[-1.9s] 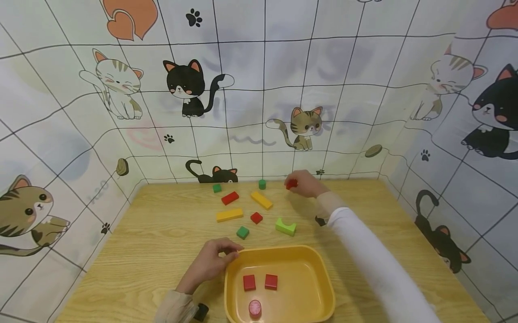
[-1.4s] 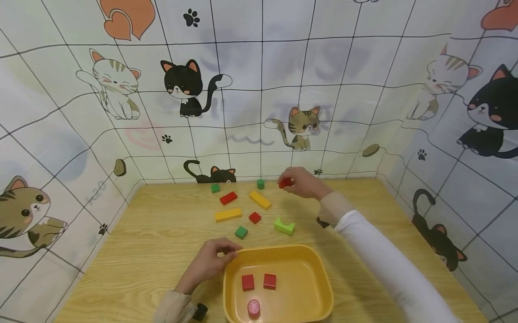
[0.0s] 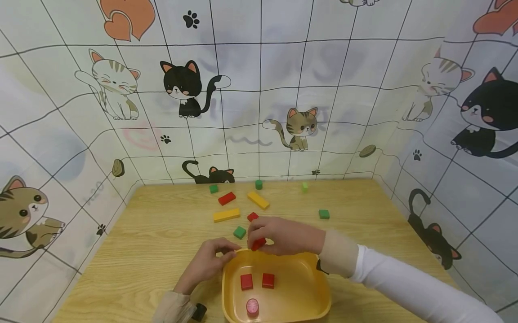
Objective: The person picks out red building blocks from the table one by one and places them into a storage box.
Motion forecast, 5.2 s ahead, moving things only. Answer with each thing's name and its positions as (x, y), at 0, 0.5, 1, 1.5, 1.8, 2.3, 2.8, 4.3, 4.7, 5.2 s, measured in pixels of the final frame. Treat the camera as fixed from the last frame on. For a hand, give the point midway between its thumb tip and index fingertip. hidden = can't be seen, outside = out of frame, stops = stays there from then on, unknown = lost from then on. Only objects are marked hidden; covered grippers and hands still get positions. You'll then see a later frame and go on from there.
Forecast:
red cube block: (258, 243) (263, 271) (267, 294) (271, 301) stops
right hand: (258, 252) (264, 281) (269, 302) (273, 311) (273, 314) (274, 315) (273, 304) (304, 240) (306, 245) (307, 246)

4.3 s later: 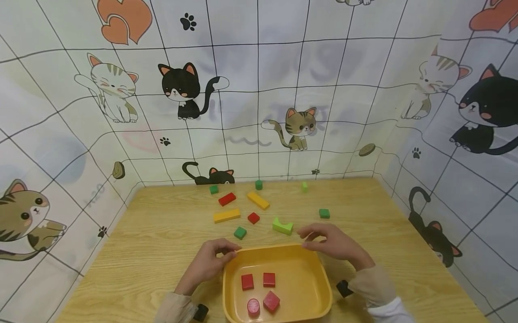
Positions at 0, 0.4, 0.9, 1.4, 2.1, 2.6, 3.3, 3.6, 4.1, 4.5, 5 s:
long red rectangular block: (227, 198) (227, 198) (227, 198) (227, 198) (227, 198) (227, 198) (232, 198) (232, 197) (233, 196) (234, 190) (244, 188)
left hand: (241, 252) (241, 252) (241, 248) (236, 222) (235, 190) (237, 192) (238, 198) (237, 201) (240, 198) (238, 192) (249, 190)

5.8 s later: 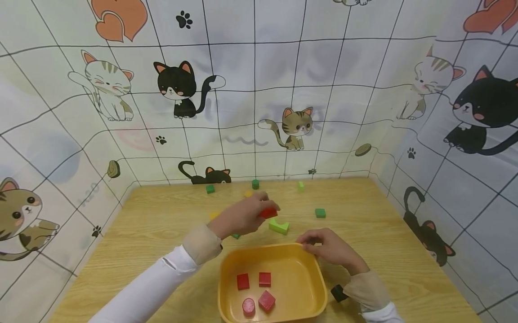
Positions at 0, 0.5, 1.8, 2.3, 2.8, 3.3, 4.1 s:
long red rectangular block: (269, 213) (285, 237) (293, 274) (292, 273) (288, 271) stops
left hand: (275, 215) (291, 242) (295, 277) (295, 277) (306, 277) (295, 231) (266, 206)

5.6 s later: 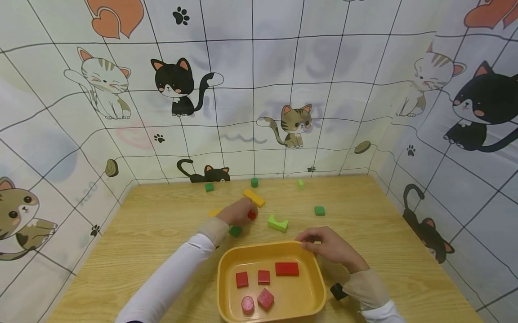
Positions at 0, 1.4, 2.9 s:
small red square block: (253, 214) (270, 213) (293, 291)
left hand: (255, 219) (278, 219) (297, 298)

